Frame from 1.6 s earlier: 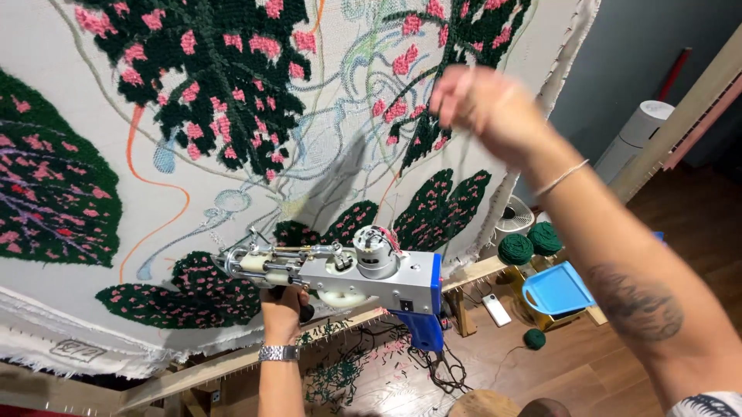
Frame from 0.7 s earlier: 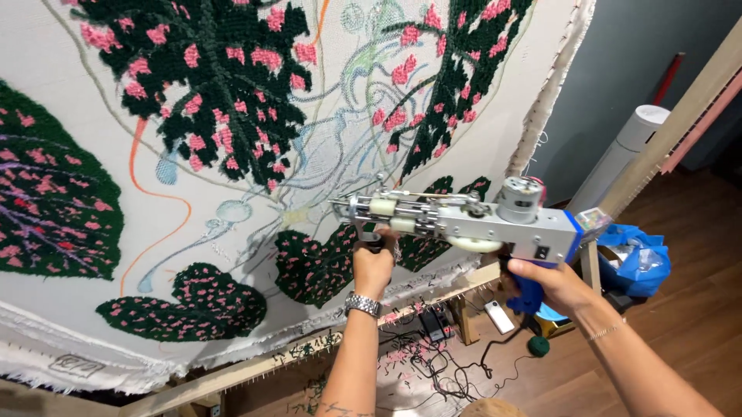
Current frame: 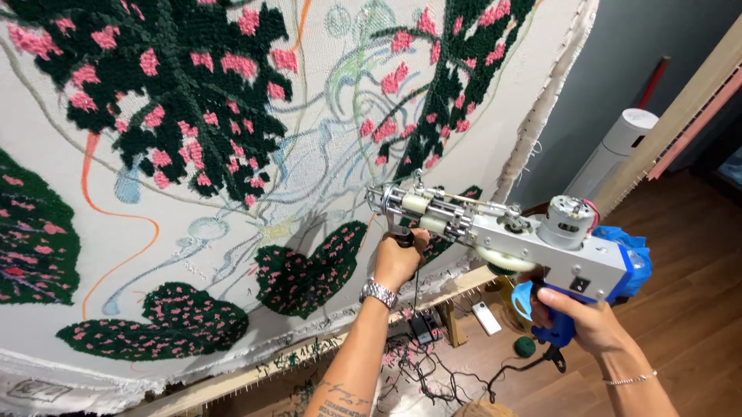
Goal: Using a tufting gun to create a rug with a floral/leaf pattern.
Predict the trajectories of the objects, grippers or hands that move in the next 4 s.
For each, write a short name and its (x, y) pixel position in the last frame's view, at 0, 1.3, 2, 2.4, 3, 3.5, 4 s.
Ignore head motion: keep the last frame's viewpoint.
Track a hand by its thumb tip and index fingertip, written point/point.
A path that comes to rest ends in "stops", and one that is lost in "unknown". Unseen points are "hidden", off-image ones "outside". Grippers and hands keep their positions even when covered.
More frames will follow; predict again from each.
silver and blue tufting gun: (515, 243) (535, 242) (534, 241) (528, 236) (505, 227) (472, 223) (471, 217)
dark green yarn strand: (416, 284) (420, 277) (424, 271) (418, 274) (415, 269) (394, 271) hidden
left hand: (427, 236)/(426, 237) (446, 222)/(445, 231) (446, 219)/(445, 225) (446, 213)/(441, 224) (433, 205)/(433, 213) (415, 198)/(417, 204) (412, 189)/(412, 195)
right hand: (542, 293)/(526, 280) (557, 290)/(542, 281) (547, 290)/(537, 280) (543, 287)/(532, 280) (513, 280)/(514, 280) (473, 273)/(474, 281) (471, 266)/(475, 276)

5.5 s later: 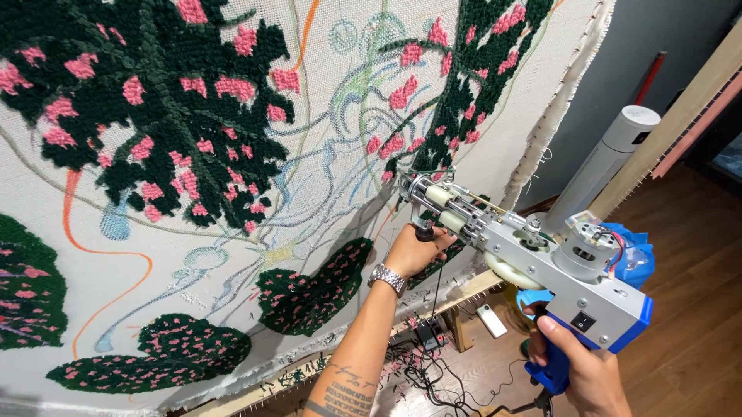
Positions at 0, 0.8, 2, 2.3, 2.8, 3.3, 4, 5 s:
silver and blue tufting gun: (527, 257) (473, 238) (543, 256) (537, 259) (524, 255) (483, 234) (485, 227) (582, 249)
dark green yarn strand: (438, 284) (410, 296) (442, 279) (441, 286) (439, 286) (426, 293) hidden (448, 283)
left hand: (453, 238)/(447, 240) (421, 213)/(421, 215) (452, 226)/(454, 225) (457, 234)/(453, 237) (453, 236)/(449, 236) (428, 212)/(425, 209) (422, 200)/(417, 201) (466, 231)/(470, 231)
right hand: (544, 320)/(532, 312) (474, 298)/(479, 308) (551, 324)/(552, 306) (550, 326)/(546, 312) (538, 319)/(537, 311) (495, 298)/(499, 302) (491, 286)/(492, 297) (604, 324)/(578, 304)

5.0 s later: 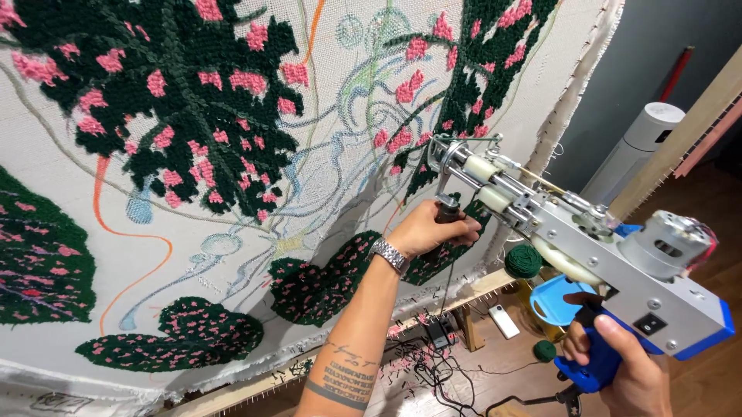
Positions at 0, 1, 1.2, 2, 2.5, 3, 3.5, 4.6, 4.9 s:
silver and blue tufting gun: (586, 246) (537, 249) (535, 247) (484, 234) (476, 231) (479, 225) (505, 229) (570, 241) (576, 243)
dark green yarn strand: (449, 278) (434, 281) (434, 281) (429, 288) hidden hidden hidden (463, 269) (464, 265)
left hand: (468, 226)/(473, 226) (448, 250)/(448, 241) (445, 251)/(445, 245) (439, 214)/(433, 211) (428, 204)/(424, 207) (428, 201)/(427, 199) (446, 205)/(441, 203) (473, 218)/(466, 210) (475, 219)/(469, 214)
right hand: (605, 322)/(580, 302) (557, 311)/(549, 302) (553, 309)/(541, 300) (496, 295)/(503, 300) (484, 292)/(490, 292) (484, 289)/(490, 294) (514, 293)/(516, 287) (588, 312)/(572, 291) (596, 318)/(569, 294)

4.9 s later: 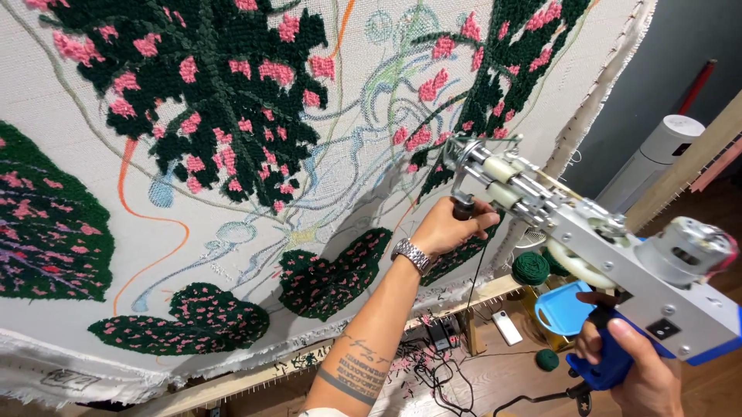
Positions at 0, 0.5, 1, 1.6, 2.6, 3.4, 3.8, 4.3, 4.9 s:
silver and blue tufting gun: (597, 248) (597, 248) (593, 248) (576, 255) (557, 255) (503, 236) (488, 237) (497, 231) (578, 251)
dark green yarn strand: (480, 264) (485, 260) (482, 260) (461, 272) (456, 284) hidden hidden hidden (481, 270)
left hand: (494, 219)/(487, 214) (423, 166)/(439, 163) (440, 196)/(443, 198) (479, 227)/(476, 225) (476, 237)/(471, 240) (454, 211)/(448, 209) (444, 206)/(440, 196) (447, 196)/(441, 194) (474, 223)/(482, 220)
right hand: (615, 325)/(587, 299) (615, 328)/(585, 301) (608, 324)/(581, 300) (592, 325)/(574, 304) (575, 315)/(565, 302) (510, 296)/(515, 301) (490, 296)/(495, 308) (501, 291)/(503, 298) (596, 321)/(584, 301)

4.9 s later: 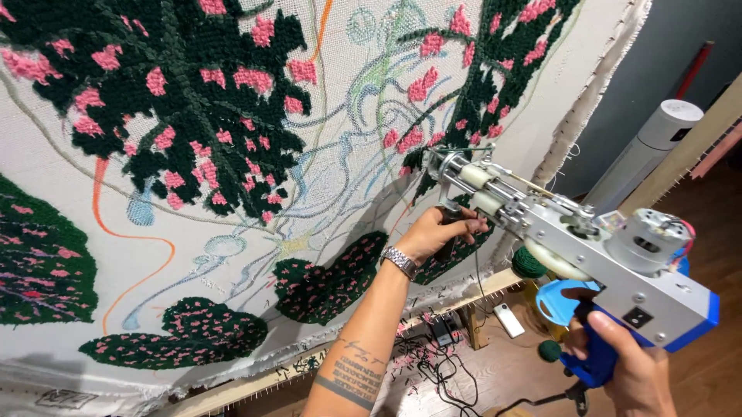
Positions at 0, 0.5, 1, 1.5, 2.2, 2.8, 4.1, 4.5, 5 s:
silver and blue tufting gun: (574, 246) (567, 251) (552, 239) (495, 234) (504, 223) (563, 249) (609, 253) (600, 252) (588, 254)
dark green yarn strand: (478, 269) (475, 276) (467, 272) hidden hidden (464, 265) (496, 258) (485, 265) (479, 271)
left hand: (468, 221)/(476, 217) (482, 241)/(476, 240) (475, 233)/(472, 232) (453, 210)/(445, 211) (448, 195)/(440, 198) (476, 209)/(473, 213) (421, 165)/(426, 163) (424, 177)/(427, 182) (412, 181)/(400, 175)
right hand: (596, 317)/(583, 296) (590, 321)/(582, 304) (567, 304)/(558, 293) (510, 301)/(522, 294) (510, 286)/(514, 291) (578, 314)/(568, 293) (632, 340)/(599, 311) (625, 338)/(594, 311) (613, 338)/(586, 312)

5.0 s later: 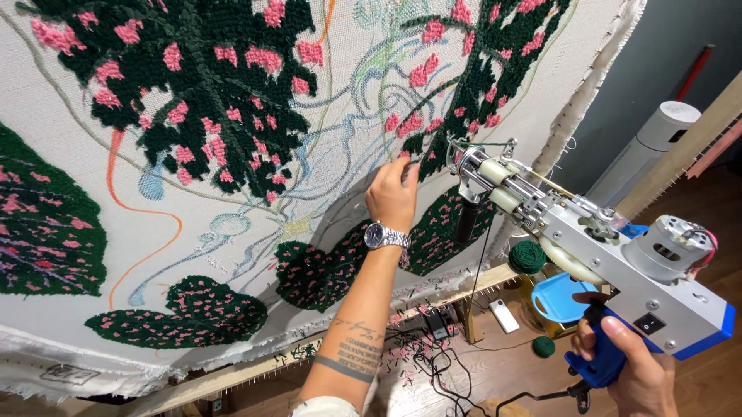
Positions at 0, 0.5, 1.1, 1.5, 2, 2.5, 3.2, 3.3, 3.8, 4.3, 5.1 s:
silver and blue tufting gun: (589, 241) (578, 245) (575, 246) (577, 243) (582, 248) (500, 310) (484, 382) (480, 380) (458, 377) (421, 372) (434, 377)
dark green yarn strand: (481, 257) (470, 264) (463, 267) (469, 264) (471, 265) (481, 267) (499, 270) (514, 259) (468, 257) (418, 220) (412, 241)
left hand: (419, 167)/(407, 161) (470, 234)/(469, 215) (487, 223)/(480, 214) (490, 228)/(483, 232) (484, 221)/(483, 231) (461, 245)/(463, 246) (496, 307)/(505, 300) (495, 315)/(502, 303) (465, 292)/(461, 252) (405, 275)/(423, 254) (414, 273)/(428, 280)
right hand: (610, 322)/(585, 298) (597, 322)/(578, 299) (597, 319)/(578, 294) (597, 315)/(581, 292) (604, 324)/(580, 298) (565, 335)/(548, 300) (514, 272)/(497, 262) (522, 253)/(508, 243) (474, 260)/(463, 251) (422, 212)/(425, 204) (414, 239)/(404, 234)

